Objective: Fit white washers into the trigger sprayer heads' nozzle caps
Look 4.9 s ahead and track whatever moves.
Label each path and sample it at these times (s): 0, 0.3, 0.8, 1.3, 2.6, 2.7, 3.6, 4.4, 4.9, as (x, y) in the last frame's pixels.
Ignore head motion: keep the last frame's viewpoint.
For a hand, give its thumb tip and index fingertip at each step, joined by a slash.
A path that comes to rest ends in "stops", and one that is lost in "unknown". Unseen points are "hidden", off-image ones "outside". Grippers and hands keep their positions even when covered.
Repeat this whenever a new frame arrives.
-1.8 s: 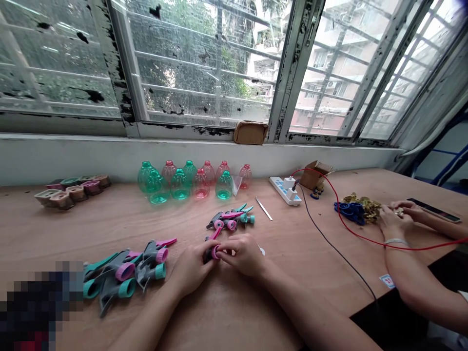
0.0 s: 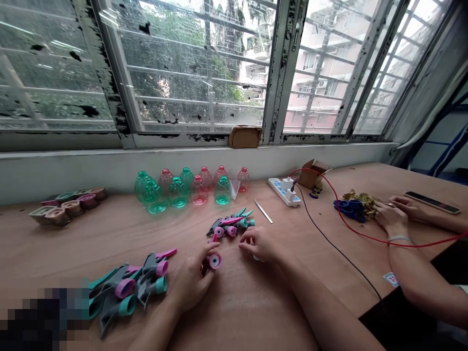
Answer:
pink and grey trigger sprayer head: (212, 260) (197, 237) (209, 228) (209, 227) (202, 229) stops
pink and grey trigger sprayer head: (158, 264) (158, 264) (158, 264) (158, 264) (158, 264) (158, 264) (195, 236) (225, 264) (224, 262)
small white washer: (215, 261) (200, 239) (210, 230) (209, 230) (203, 232) stops
small white washer: hidden hidden hidden (250, 247) (246, 248) (246, 246) (247, 247) (228, 263) (227, 263)
left hand: (211, 266)/(217, 245) (200, 243)/(201, 233) (206, 235)/(211, 216) (205, 235)/(210, 219) (198, 232)/(198, 223) (196, 228)/(197, 222) (196, 243)/(200, 231) (230, 269)/(235, 262) (228, 268)/(236, 256)
right hand: (241, 245)/(241, 247) (238, 247)/(239, 249) (238, 245)/(239, 248) (251, 250)/(252, 246) (249, 249)/(243, 247) (250, 250)/(243, 247) (252, 250)/(246, 246) (230, 266)/(229, 260) (227, 263)/(228, 260)

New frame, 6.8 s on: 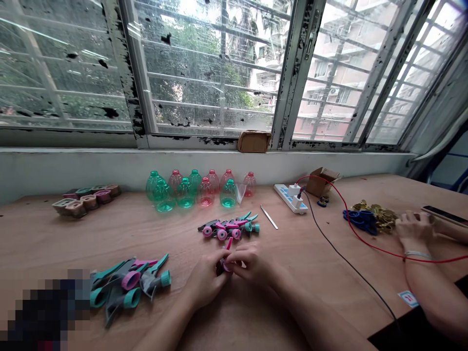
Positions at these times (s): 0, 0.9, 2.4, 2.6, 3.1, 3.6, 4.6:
right hand: (229, 266)/(226, 267) (228, 266)/(227, 269) (230, 268)/(229, 270) (231, 267)/(226, 267) (270, 268)/(265, 249) (257, 268)/(251, 258) (252, 263)/(248, 254)

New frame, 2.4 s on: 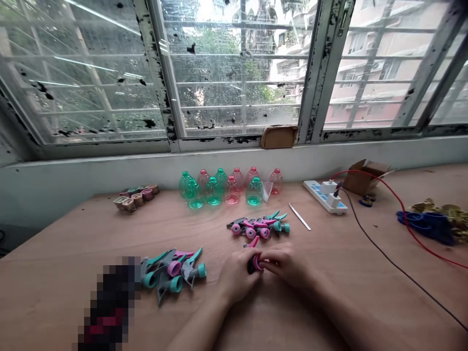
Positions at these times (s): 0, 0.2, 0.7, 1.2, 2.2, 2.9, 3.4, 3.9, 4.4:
pink and grey trigger sprayer head: (255, 261) (255, 260) (256, 254) (255, 255) (255, 255) (255, 257) (236, 234) (226, 221) (228, 219)
small white washer: hidden hidden (257, 254) (257, 255) (258, 256) (257, 258) (236, 235) (227, 222) (228, 221)
left hand: (260, 270)/(267, 258) (260, 268)/(267, 255) (256, 260)/(266, 249) (257, 262)/(265, 250) (258, 263)/(266, 253) (258, 264)/(265, 253) (238, 237)/(241, 226) (224, 225)/(232, 216) (228, 221)/(234, 213)
right hand: (261, 263)/(260, 265) (262, 262)/(257, 261) (303, 268)/(297, 247) (289, 266)/(282, 256) (283, 260)/(278, 251) (282, 260)/(278, 251) (282, 259)/(279, 252) (282, 257)/(279, 250) (283, 255)/(278, 248)

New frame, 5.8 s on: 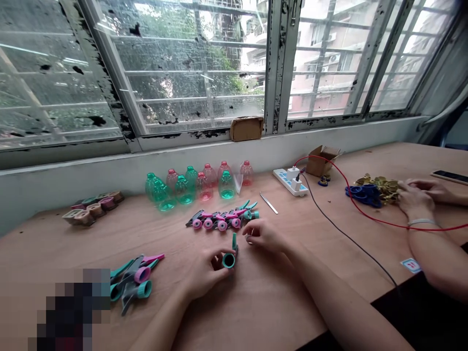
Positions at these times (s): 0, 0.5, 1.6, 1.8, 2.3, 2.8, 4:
small white washer: (247, 237) (248, 243) (229, 254) (229, 255) hidden hidden hidden
right hand: (249, 240)/(243, 238) (245, 239)/(244, 237) (231, 255)/(231, 253) (229, 256)/(229, 256) stops

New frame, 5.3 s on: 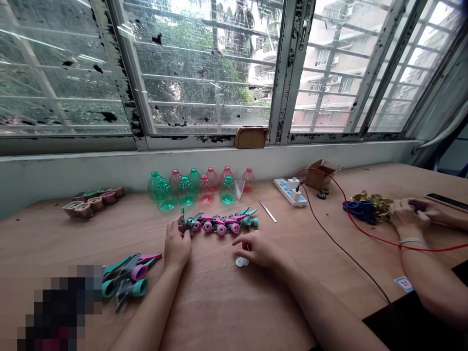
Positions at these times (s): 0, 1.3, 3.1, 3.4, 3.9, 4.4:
pink and grey trigger sprayer head: (137, 269) (150, 253) (217, 257) (218, 270) (218, 263) (221, 261)
small white washer: hidden (238, 260) hidden hidden (230, 253) (225, 260)
left hand: (187, 230)/(184, 215) (153, 260)/(160, 256) (221, 269)/(220, 253) (225, 286)/(230, 269) (225, 273)/(228, 261) (227, 271)/(230, 262)
right hand: (235, 254)/(233, 248) (239, 269)/(236, 260) (231, 259)/(229, 257) (230, 258)/(228, 260) (230, 255)/(232, 253) (224, 259)/(225, 258)

